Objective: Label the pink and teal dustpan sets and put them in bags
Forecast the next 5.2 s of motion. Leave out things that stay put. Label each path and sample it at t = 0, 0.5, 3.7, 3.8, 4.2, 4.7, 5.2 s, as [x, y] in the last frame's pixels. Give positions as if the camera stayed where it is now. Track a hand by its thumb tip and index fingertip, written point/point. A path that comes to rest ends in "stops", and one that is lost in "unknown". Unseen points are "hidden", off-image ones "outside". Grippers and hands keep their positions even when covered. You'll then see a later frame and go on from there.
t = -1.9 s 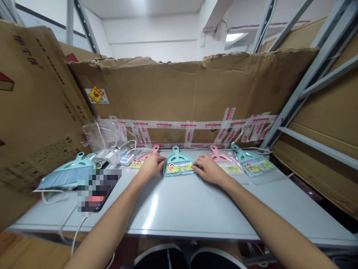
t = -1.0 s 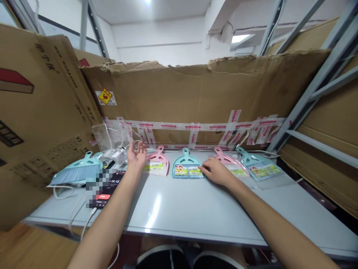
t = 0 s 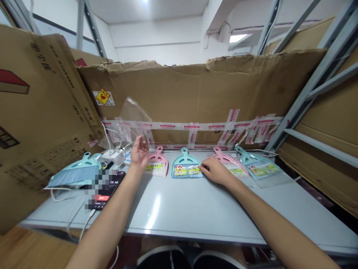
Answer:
teal dustpan and brush set: [186, 166] [188, 167] [189, 167] [193, 164] [201, 158] [201, 173] [195, 175]
clear plastic bag: [133, 123] [175, 136] hidden [162, 159] [171, 162] [177, 173] [180, 175]
left hand: [140, 139]/[139, 139] [166, 149]/[160, 143] unknown
right hand: [199, 167]/[203, 172] [206, 163]/[205, 163] [200, 157]/[203, 155] [202, 156]/[206, 153] [211, 150]/[216, 149] [206, 157]/[208, 155] [200, 159]/[204, 156]

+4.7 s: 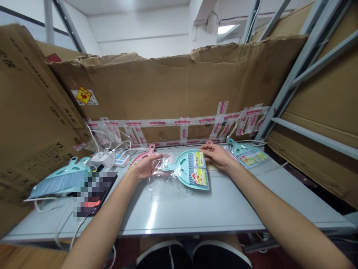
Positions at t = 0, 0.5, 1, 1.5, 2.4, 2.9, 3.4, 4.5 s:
teal dustpan and brush set: [191, 169] [185, 172] [184, 167] [180, 156] [186, 160] [185, 156] [179, 158] [177, 158]
clear plastic bag: [169, 171] [171, 173] [173, 166] [174, 164] [175, 159] stops
left hand: [162, 155]/[167, 154] [166, 154]/[170, 158] [171, 164]/[167, 165] unknown
right hand: [198, 152]/[200, 149] [192, 154]/[196, 151] [194, 150]/[197, 149] [193, 153]/[192, 144] [190, 171]/[187, 145] [191, 166]/[188, 144] [184, 165]/[184, 144] [184, 173]/[182, 148]

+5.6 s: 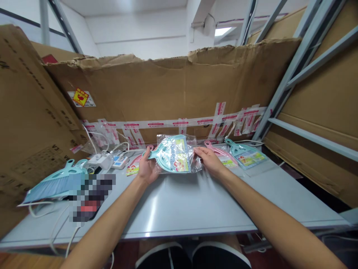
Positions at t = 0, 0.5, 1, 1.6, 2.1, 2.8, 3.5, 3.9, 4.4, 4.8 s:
teal dustpan and brush set: [172, 154] [170, 153] [171, 152] [179, 188] [181, 177] [183, 166] stops
pink dustpan and brush set: [136, 164] [136, 164] [136, 164] [136, 164] [136, 164] [136, 164] [149, 167] [148, 164] [163, 161] [168, 162]
clear plastic bag: [176, 154] [174, 153] [173, 152] [183, 191] [185, 182] [187, 169] stops
left hand: [151, 146]/[163, 143] [149, 146]/[159, 142] [148, 146]/[159, 144] [169, 156]/[179, 162] [162, 149]/[171, 154] [156, 149]/[156, 147] [144, 159]/[143, 162] [140, 156]/[141, 158] [163, 154]/[162, 157] [169, 159]/[169, 156]
right hand: [193, 148]/[194, 156] [192, 150]/[190, 161] [190, 155]/[193, 165] [192, 150]/[192, 151] [185, 162]/[184, 157] [200, 151]/[201, 145] [198, 155]/[197, 156] [195, 156]/[195, 158] [180, 175]/[174, 161] [181, 179]/[174, 160]

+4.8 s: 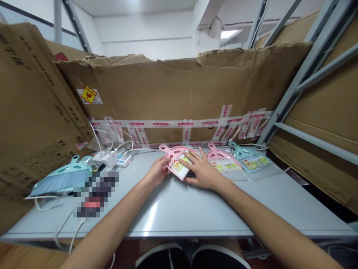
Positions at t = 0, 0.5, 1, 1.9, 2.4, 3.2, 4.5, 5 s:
pink dustpan and brush set: [177, 161] [180, 161] [181, 157] [186, 155] [188, 154] [187, 155] [181, 168] [179, 171]
clear plastic bag: [101, 135] [101, 135] [101, 135] [101, 135] [104, 137] [141, 129] [116, 176] [144, 183]
left hand: [173, 159]/[172, 156] [177, 163]/[175, 154] [175, 161]/[171, 152] [130, 142]/[137, 141] [120, 145]/[126, 141] [156, 149]/[150, 152] [149, 145]/[149, 146] [164, 153]/[160, 148]
right hand: [184, 180]/[177, 161] [185, 182]/[177, 161] [192, 153]/[203, 137] [191, 159]/[192, 153] [192, 158]/[194, 153] [192, 157]/[192, 154] [188, 168]/[186, 166] [186, 170]/[183, 167]

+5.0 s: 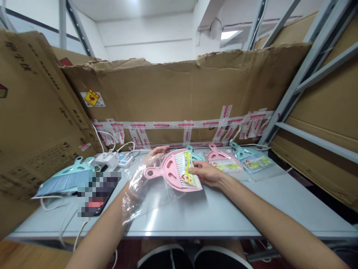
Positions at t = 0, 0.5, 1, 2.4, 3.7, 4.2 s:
pink dustpan and brush set: [179, 170] [189, 154] [190, 154] [186, 153] [181, 154] [184, 156]
clear plastic bag: [145, 183] [161, 161] [167, 159] [173, 150] [171, 151] [174, 152]
left hand: [165, 153]/[161, 149] [143, 140]/[162, 147] [162, 150]/[166, 147] [162, 149]/[172, 148] [181, 162]/[183, 159] [185, 166]/[186, 161]
right hand: [187, 171]/[184, 167] [195, 156]/[196, 153] [195, 156]/[196, 153] [191, 157]/[192, 154] [189, 158]/[193, 148] [183, 173]/[187, 147]

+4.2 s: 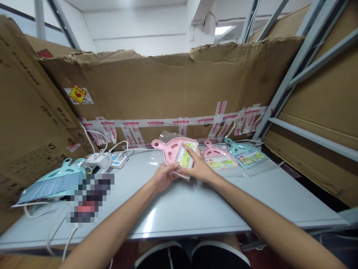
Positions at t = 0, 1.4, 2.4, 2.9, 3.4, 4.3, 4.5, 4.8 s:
pink dustpan and brush set: [179, 154] [167, 150] [181, 150] [179, 148] [178, 147] [171, 155] [159, 166] [149, 174]
clear plastic bag: [168, 151] [164, 150] [185, 150] [181, 148] [180, 146] [175, 155] [161, 170] [149, 179]
left hand: [181, 164]/[182, 159] [173, 160]/[174, 151] [163, 151]/[166, 152] [161, 150]/[163, 150] [161, 149]/[161, 150] [154, 147]/[155, 151] [151, 150]/[149, 155] [149, 154]/[147, 158]
right hand: [178, 171]/[182, 144] [184, 157]/[180, 148] [202, 141]/[199, 143] [195, 148]/[197, 144] [193, 151]/[195, 155] [196, 144]/[198, 142] [194, 148]/[195, 145] [187, 164]/[185, 162]

